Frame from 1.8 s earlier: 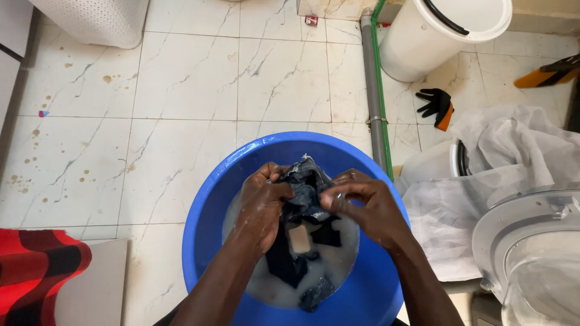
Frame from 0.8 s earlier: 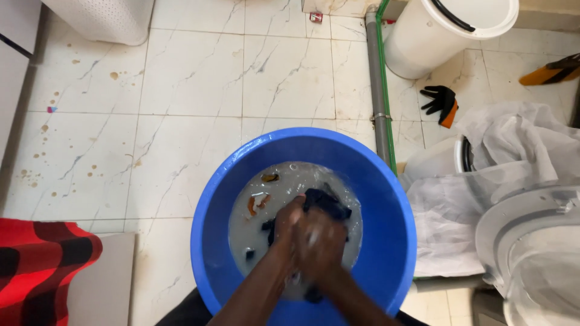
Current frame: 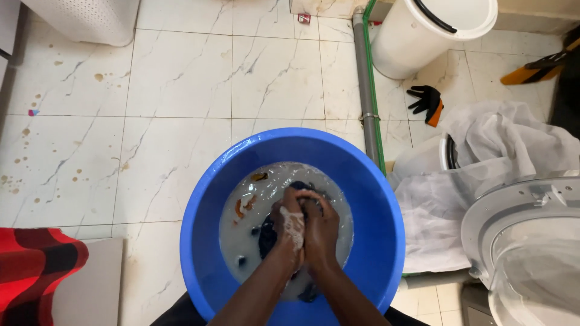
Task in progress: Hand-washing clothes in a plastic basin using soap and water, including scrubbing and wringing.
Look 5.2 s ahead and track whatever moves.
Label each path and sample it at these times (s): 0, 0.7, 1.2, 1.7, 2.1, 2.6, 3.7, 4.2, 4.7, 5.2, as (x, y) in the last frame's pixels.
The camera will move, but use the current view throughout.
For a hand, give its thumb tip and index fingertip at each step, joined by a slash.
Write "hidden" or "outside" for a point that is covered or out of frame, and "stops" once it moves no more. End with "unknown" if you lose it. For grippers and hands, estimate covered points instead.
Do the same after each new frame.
cream bar of soap: (291, 237) (291, 237) (291, 237) (280, 254) (304, 247) (339, 236) (355, 191) (350, 234) (350, 214) (351, 217)
dark denim cloth piece: (304, 197) (288, 204) (301, 207) (308, 230) stops
dark denim cloth piece: (267, 237) (267, 237) (267, 237) (278, 276) (287, 256) (299, 240) (306, 201) (299, 212) (309, 190) (310, 198)
left hand: (307, 202)/(311, 204) (298, 206)/(303, 205) (296, 189)/(287, 195) (278, 236)/(278, 239) (284, 217)/(289, 229) (299, 220)/(298, 234) (281, 199)/(281, 202) (295, 187)/(284, 200) (285, 172)/(278, 191) (291, 175)/(298, 181)
right hand: (308, 204)/(294, 198) (299, 199)/(313, 200) (330, 206)/(337, 193) (281, 264)/(279, 246) (298, 270)/(295, 249) (323, 220)/(320, 198) (335, 201)/(338, 194) (319, 208)/(315, 196) (335, 203)/(337, 191) (338, 195)/(329, 176)

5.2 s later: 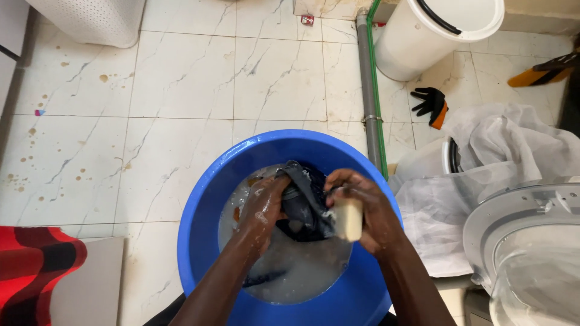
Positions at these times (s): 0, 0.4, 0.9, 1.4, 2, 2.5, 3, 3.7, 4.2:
cream bar of soap: (349, 219) (364, 226) (366, 214) (339, 221) (347, 218) (359, 220) (357, 212) (361, 213) (353, 204)
dark denim cloth piece: (304, 201) (325, 207) (329, 198) (303, 203) (313, 183) (324, 193) (322, 195) (325, 189) (304, 188)
left hand: (291, 175)/(299, 181) (315, 203)/(302, 205) (314, 194)/(308, 202) (290, 171)/(294, 182) (294, 177)/(298, 165) (321, 202)/(316, 192) (310, 182)/(308, 199) (309, 185)/(291, 185) (314, 214)/(329, 203)
right hand: (338, 196)/(330, 176) (345, 193)/(350, 188) (359, 184)/(368, 180) (338, 202)/(338, 184) (322, 189)/(329, 191) (342, 187)/(347, 183) (351, 190)/(360, 179) (352, 194)/(349, 182) (342, 198)/(350, 176)

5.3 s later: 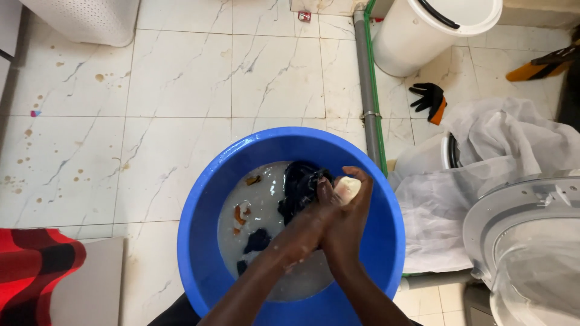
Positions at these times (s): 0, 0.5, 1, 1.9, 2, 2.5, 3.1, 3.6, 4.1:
cream bar of soap: (346, 190) (335, 221) (368, 199) (323, 216) (334, 203) (359, 179) (348, 189) (339, 196) (306, 214)
dark denim cloth piece: (310, 192) (324, 214) (327, 218) (304, 188) (305, 201) (325, 207) (342, 189) (312, 190) (295, 188)
left hand: (351, 196)/(352, 205) (323, 169)/(305, 222) (322, 195)/(311, 207) (306, 196)/(313, 197) (310, 204)/(315, 186) (325, 195)/(333, 195) (345, 206)/(360, 213) (322, 188)/(343, 204) (288, 186)/(299, 197)
right hand: (301, 195)/(313, 175) (322, 185)/(321, 181) (362, 164)/(371, 169) (296, 224)/(302, 204) (301, 204)/(308, 185) (338, 176)/(347, 165) (350, 180)/(345, 174) (340, 178)/(345, 187) (285, 208)/(294, 199)

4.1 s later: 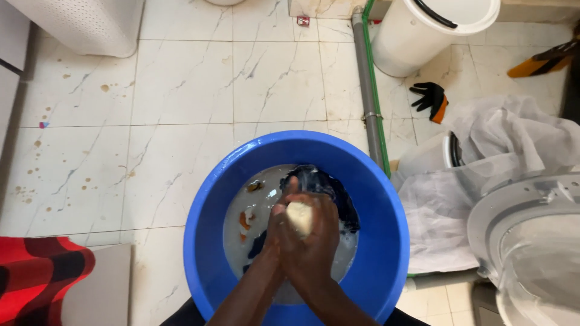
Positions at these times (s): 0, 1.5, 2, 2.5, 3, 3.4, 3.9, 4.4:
cream bar of soap: (300, 217) hidden (311, 206) stops
dark denim cloth piece: (288, 192) (266, 217) (279, 237) (274, 228) (299, 234) (284, 244) (304, 250) (306, 235)
left hand: (282, 190)/(292, 200) (264, 192)/(256, 189) (263, 212)/(267, 211) (269, 195)/(260, 208) (286, 200)/(288, 210) (285, 217)/(295, 226) (304, 225)/(311, 238) (322, 216)/(304, 211)
right hand: (278, 212)/(287, 203) (300, 176)/(302, 172) (274, 189)/(268, 200) (290, 230)/(296, 206) (321, 192)/(328, 184) (281, 225)/(281, 231) (271, 224)/(273, 253) (313, 205)/(308, 218)

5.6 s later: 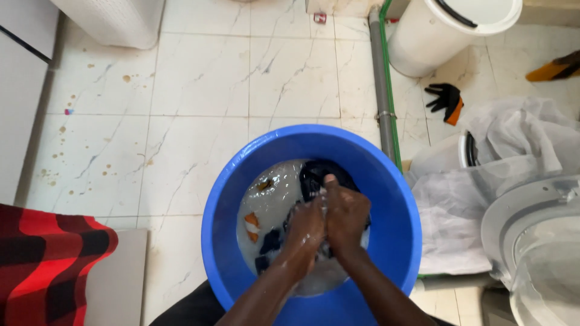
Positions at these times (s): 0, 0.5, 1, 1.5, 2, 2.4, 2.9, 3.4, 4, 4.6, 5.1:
dark denim cloth piece: (319, 217) (338, 203) (327, 207) (305, 238) (328, 220) (345, 185) (319, 216) (325, 234) (330, 194) (304, 238) (326, 223)
left hand: (321, 200)/(337, 218) (325, 196)/(316, 187) (310, 181)/(319, 183) (303, 205)/(317, 195) (317, 174)/(312, 202) (310, 201)/(312, 197) (318, 213)/(323, 221) (330, 213)/(333, 232) (294, 194)/(294, 194) (300, 211)/(311, 188) (329, 204)/(330, 223)
right hand: (307, 181)/(315, 222) (353, 168)/(353, 183) (325, 188)/(324, 212) (290, 215)/(286, 231) (328, 211)/(346, 231) (387, 150)/(379, 165) (306, 198)/(315, 227) (342, 167)/(341, 209) (341, 185)/(345, 174) (282, 217)/(290, 245) (333, 176)/(348, 209)

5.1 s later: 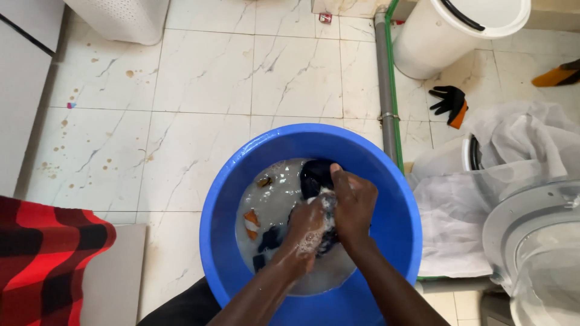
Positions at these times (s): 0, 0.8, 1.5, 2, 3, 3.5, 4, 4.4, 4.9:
dark denim cloth piece: (326, 217) (339, 177) (316, 205) (325, 197) (324, 173) (336, 185) (307, 206) (319, 208) (316, 177)
left hand: (330, 198)/(330, 217) (308, 179)/(312, 170) (300, 200)/(304, 203) (313, 160)/(317, 174) (290, 176)/(289, 194) (304, 160)/(299, 184) (310, 192)/(315, 207) (318, 182)/(326, 188) (307, 172)/(312, 170)
right hand: (336, 168)/(350, 202) (367, 159)/(367, 152) (322, 173)/(327, 206) (337, 144)/(334, 177) (366, 172)/(377, 178) (370, 166)/(390, 165) (321, 173)/(328, 209) (333, 147)/(347, 181) (319, 175)/(323, 174)

